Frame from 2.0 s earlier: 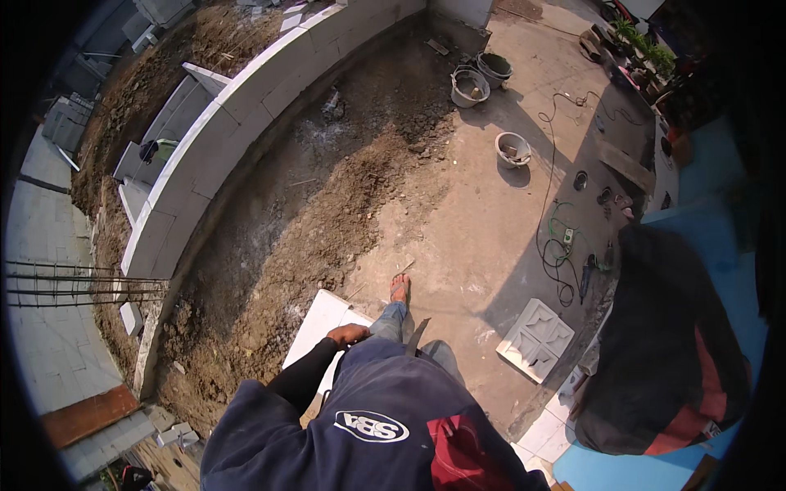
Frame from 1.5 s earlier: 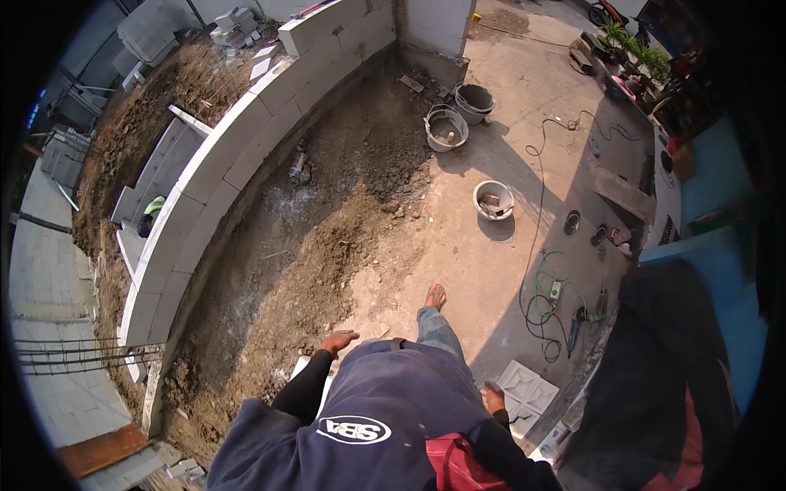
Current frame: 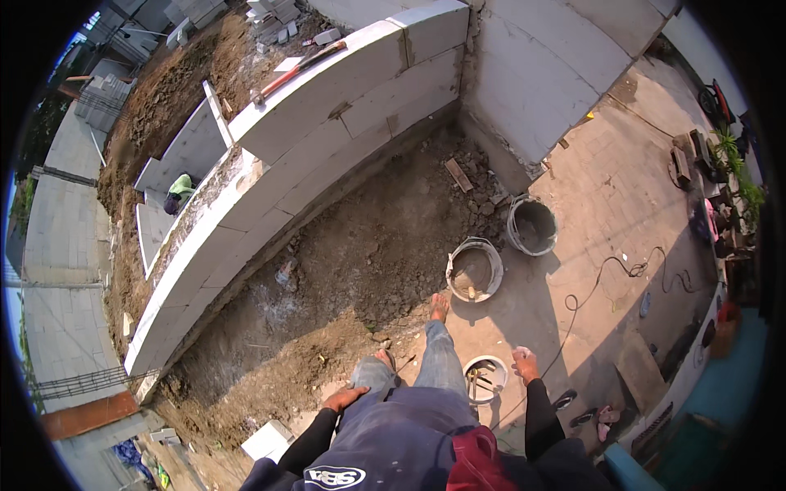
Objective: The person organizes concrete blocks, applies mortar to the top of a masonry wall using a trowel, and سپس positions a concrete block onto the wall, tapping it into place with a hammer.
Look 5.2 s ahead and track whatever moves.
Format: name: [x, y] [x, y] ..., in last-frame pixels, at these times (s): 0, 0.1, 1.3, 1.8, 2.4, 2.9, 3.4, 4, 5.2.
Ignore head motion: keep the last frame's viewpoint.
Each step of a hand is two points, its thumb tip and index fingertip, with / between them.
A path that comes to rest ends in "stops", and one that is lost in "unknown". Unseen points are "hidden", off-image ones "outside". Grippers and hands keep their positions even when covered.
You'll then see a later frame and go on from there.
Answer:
white mortar bucket with handle: [474, 270] [474, 270] [460, 250] [456, 263] [410, 318] [412, 321] stops
wooden-handled masonry trowel: [469, 287] [469, 287] [469, 287] [469, 287] [469, 287] [469, 287] [429, 346] [428, 359] [421, 333]
left hand: [367, 378]/[356, 376] [369, 381]/[357, 381] [395, 401]/[357, 401] [369, 378]/[338, 355] [354, 410]/[331, 384] [350, 423]/[328, 396] [349, 425]/[329, 399] [355, 423]/[335, 397] [341, 420]/[323, 391]
right hand: [515, 344]/[518, 342] [520, 329]/[523, 327] [472, 261]/[483, 262] [468, 290]/[481, 286] [427, 337]/[435, 333] [427, 329]/[434, 335] [431, 346]/[437, 349] [426, 363]/[432, 368] [413, 344]/[422, 341]

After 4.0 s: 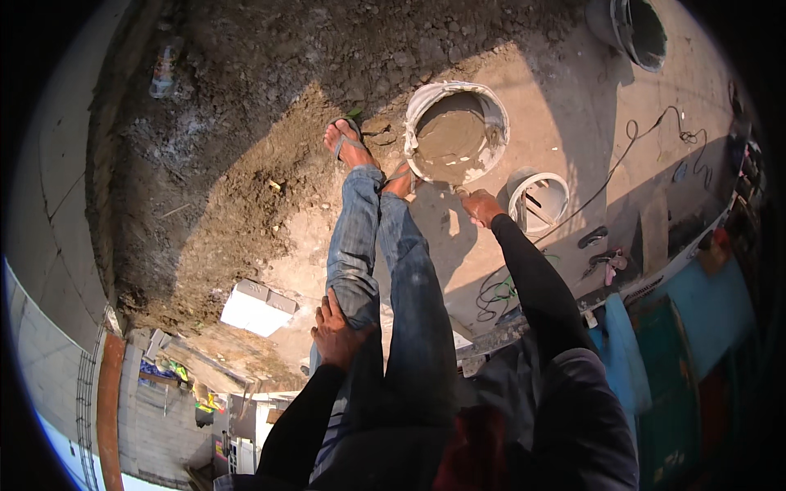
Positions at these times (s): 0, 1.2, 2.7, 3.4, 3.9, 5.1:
wooden-handled masonry trowel: [454, 187] [442, 143] hidden hidden hidden hidden
left hand: [372, 329]/[327, 291] [350, 332]/[305, 289] [160, 247]/[139, 259] [134, 254]/[117, 252] [134, 259]/[123, 259] [120, 262]/[116, 262]
right hand: [459, 198]/[466, 205] [435, 165]/[447, 158] unknown

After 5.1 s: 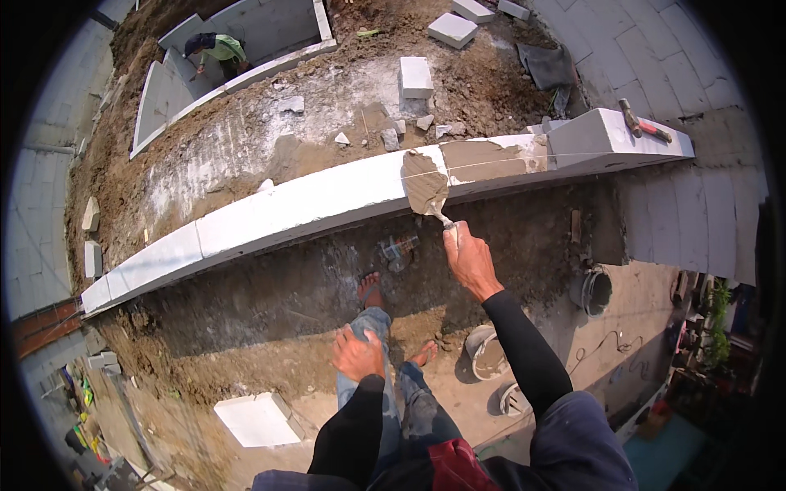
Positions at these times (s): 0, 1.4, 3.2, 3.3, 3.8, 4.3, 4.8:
wooden-handled masonry trowel: [430, 196] [338, 219] [538, 166] [537, 169] [534, 161] [516, 164] [522, 167]
right hand: [448, 234]/[456, 233] [363, 248]/[380, 249] [547, 190]/[551, 200] [548, 196]/[551, 206] [541, 184]/[537, 198] [527, 179]/[527, 201] [528, 189]/[526, 201]

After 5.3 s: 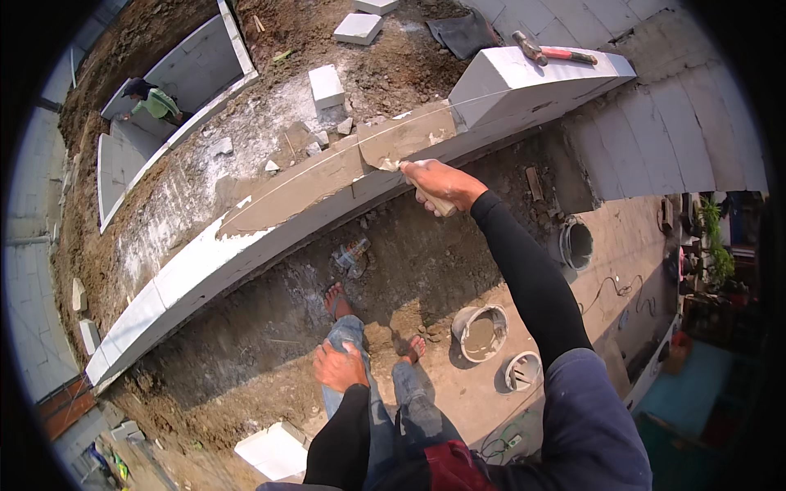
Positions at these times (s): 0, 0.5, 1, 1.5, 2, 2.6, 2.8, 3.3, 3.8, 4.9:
wooden-handled masonry trowel: [386, 157] [448, 136] [437, 148] [450, 121] [447, 162] [421, 203] [321, 252] [297, 282] [307, 243] [245, 255]
left hand: [343, 346]/[325, 343] [345, 347]/[326, 345] [336, 344]/[317, 342] [342, 341]/[323, 337] [334, 343]/[314, 340] [340, 342]/[323, 342] [341, 348]/[324, 348] [339, 363]/[324, 365] [332, 360]/[317, 363] [326, 346]/[310, 349]
right hand: [403, 166]/[415, 186] [468, 149]/[471, 170] [453, 160]/[460, 181] [466, 130]/[469, 149] [464, 178]/[471, 199] [422, 259]/[429, 249] [333, 294]/[342, 276] [323, 312]/[323, 295] [323, 267]/[333, 265] [259, 272]/[278, 266]

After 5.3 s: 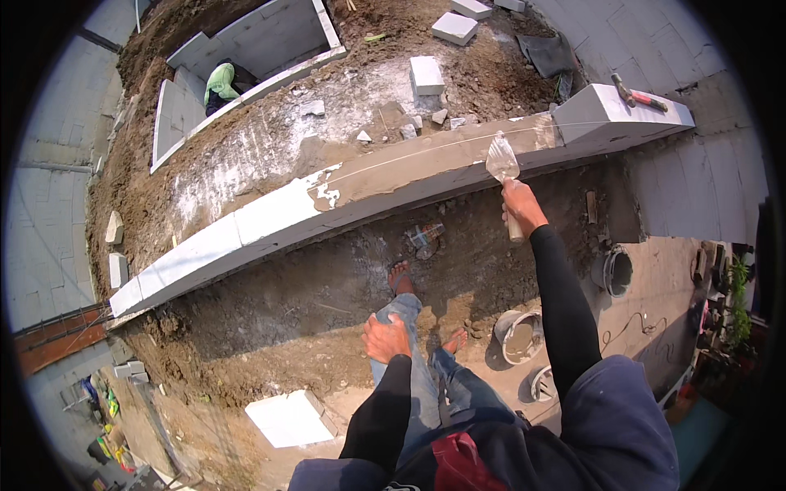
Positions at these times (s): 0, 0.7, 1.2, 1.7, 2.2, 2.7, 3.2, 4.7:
wooden-handled masonry trowel: [504, 167] [544, 162] [416, 202] [367, 215] [425, 181] [565, 216] [517, 353] [557, 170]
left hand: [390, 318]/[373, 318] [398, 324]/[380, 322] [402, 352]/[385, 352] [404, 345]/[389, 347] [404, 329]/[386, 326] [405, 324]/[386, 318] [393, 330]/[372, 320] [394, 305]/[368, 294]
right hand: [504, 178]/[502, 195] [545, 177]/[548, 186] [400, 219]/[396, 219] [369, 255]/[378, 250] [439, 221]/[445, 204] [569, 249]/[556, 252] [519, 361]/[518, 366] [558, 187]/[551, 198]

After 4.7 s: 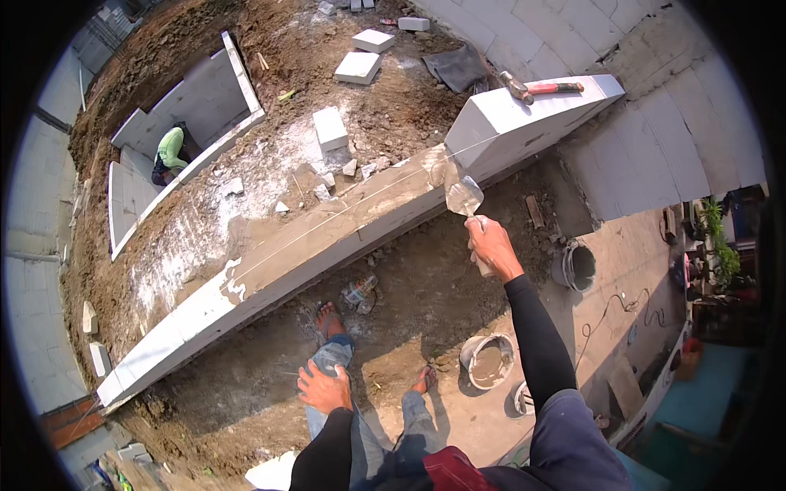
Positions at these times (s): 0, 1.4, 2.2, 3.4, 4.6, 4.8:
wooden-handled masonry trowel: [465, 201] [295, 280] [437, 200] [500, 379] [484, 291] [472, 210]
left hand: [336, 369]/[308, 363] [334, 371]/[307, 370] [333, 376]/[308, 373] [326, 394]/[300, 384] [348, 386]/[321, 375] [353, 381]/[325, 371]
right hand: [469, 221]/[466, 233] [312, 295]/[316, 308] [448, 206]/[442, 219] [502, 385]/[509, 388] [482, 322]/[486, 324] [468, 240]/[470, 249]

